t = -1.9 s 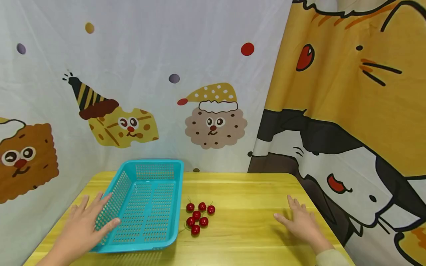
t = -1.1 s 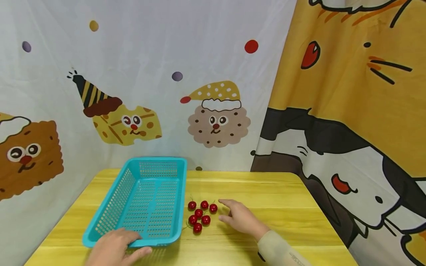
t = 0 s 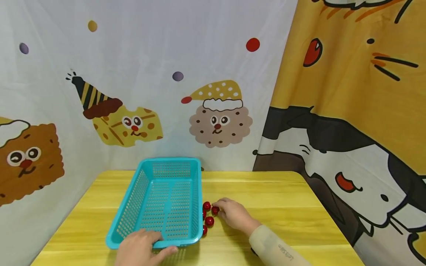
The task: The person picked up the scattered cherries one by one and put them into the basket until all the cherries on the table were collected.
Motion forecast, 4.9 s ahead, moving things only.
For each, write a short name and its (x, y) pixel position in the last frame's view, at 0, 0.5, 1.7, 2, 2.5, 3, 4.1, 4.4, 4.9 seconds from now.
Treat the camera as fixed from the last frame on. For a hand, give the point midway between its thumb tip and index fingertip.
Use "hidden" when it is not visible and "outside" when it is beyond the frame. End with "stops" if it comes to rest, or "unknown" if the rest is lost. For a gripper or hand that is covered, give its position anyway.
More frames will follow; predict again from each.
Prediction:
red cherry: (215, 210) (214, 211) (205, 180) (176, 192) (171, 206) (173, 218) hidden hidden hidden
left hand: (170, 250) (168, 249) (153, 250) stops
right hand: (217, 210) (214, 212) (201, 182) (173, 194) (165, 209) (173, 222) (179, 223) stops

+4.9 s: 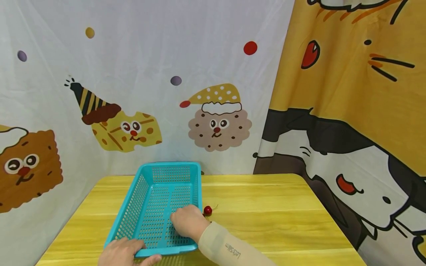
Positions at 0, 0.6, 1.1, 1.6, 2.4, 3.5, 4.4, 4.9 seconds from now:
red cherry: (208, 211) (208, 211) (208, 211) (208, 211) (208, 213) (216, 213) (192, 180) (162, 220)
right hand: (178, 229) (166, 225) (192, 195) (216, 213) (207, 213) (216, 216) (187, 183) (156, 225)

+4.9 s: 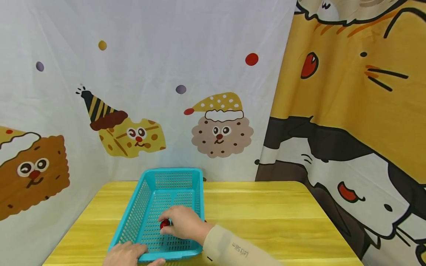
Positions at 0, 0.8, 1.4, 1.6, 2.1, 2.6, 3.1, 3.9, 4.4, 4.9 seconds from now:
red cherry: (165, 224) (167, 241) (169, 243) (168, 243) hidden hidden hidden hidden hidden hidden
right hand: (159, 228) (162, 248) (165, 248) (165, 249) (164, 249) (164, 249) (163, 249) (162, 248) (161, 248) (160, 245)

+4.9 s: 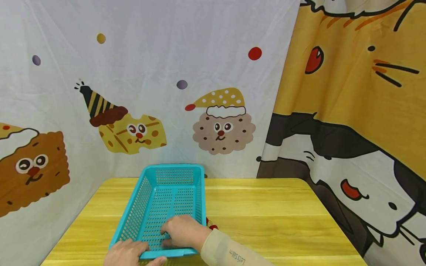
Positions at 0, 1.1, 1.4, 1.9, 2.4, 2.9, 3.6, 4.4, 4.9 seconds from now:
red cherry: (213, 228) (213, 228) (213, 228) (213, 230) (215, 230) (223, 230) (227, 225) (172, 208) (175, 222)
red cherry: (207, 220) (207, 220) (207, 220) (207, 220) (207, 220) (212, 221) (219, 214) (216, 195) (216, 195)
right hand: (161, 242) (204, 211) (216, 220) (212, 235) (213, 234) (220, 233) (223, 228) (168, 209) (171, 226)

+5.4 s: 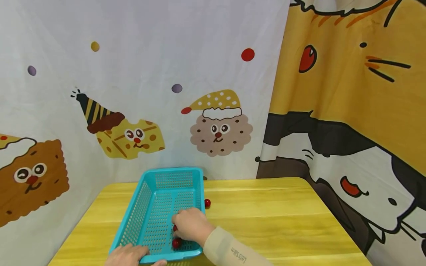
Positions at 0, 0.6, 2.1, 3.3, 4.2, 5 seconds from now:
right hand: (174, 233) (176, 236) (175, 234) (174, 232) (173, 231) (168, 219)

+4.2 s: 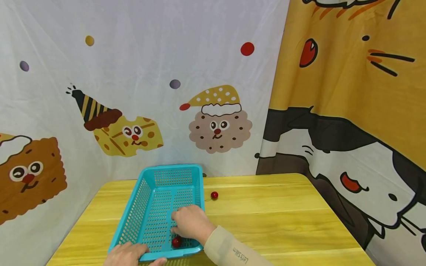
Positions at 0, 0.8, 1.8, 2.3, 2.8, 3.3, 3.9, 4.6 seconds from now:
red cherry: hidden hidden hidden hidden (206, 212) (219, 180) (178, 209) (179, 220)
right hand: (172, 229) (168, 217) (199, 209) (202, 216) (207, 216) (216, 182) (174, 211) (177, 224)

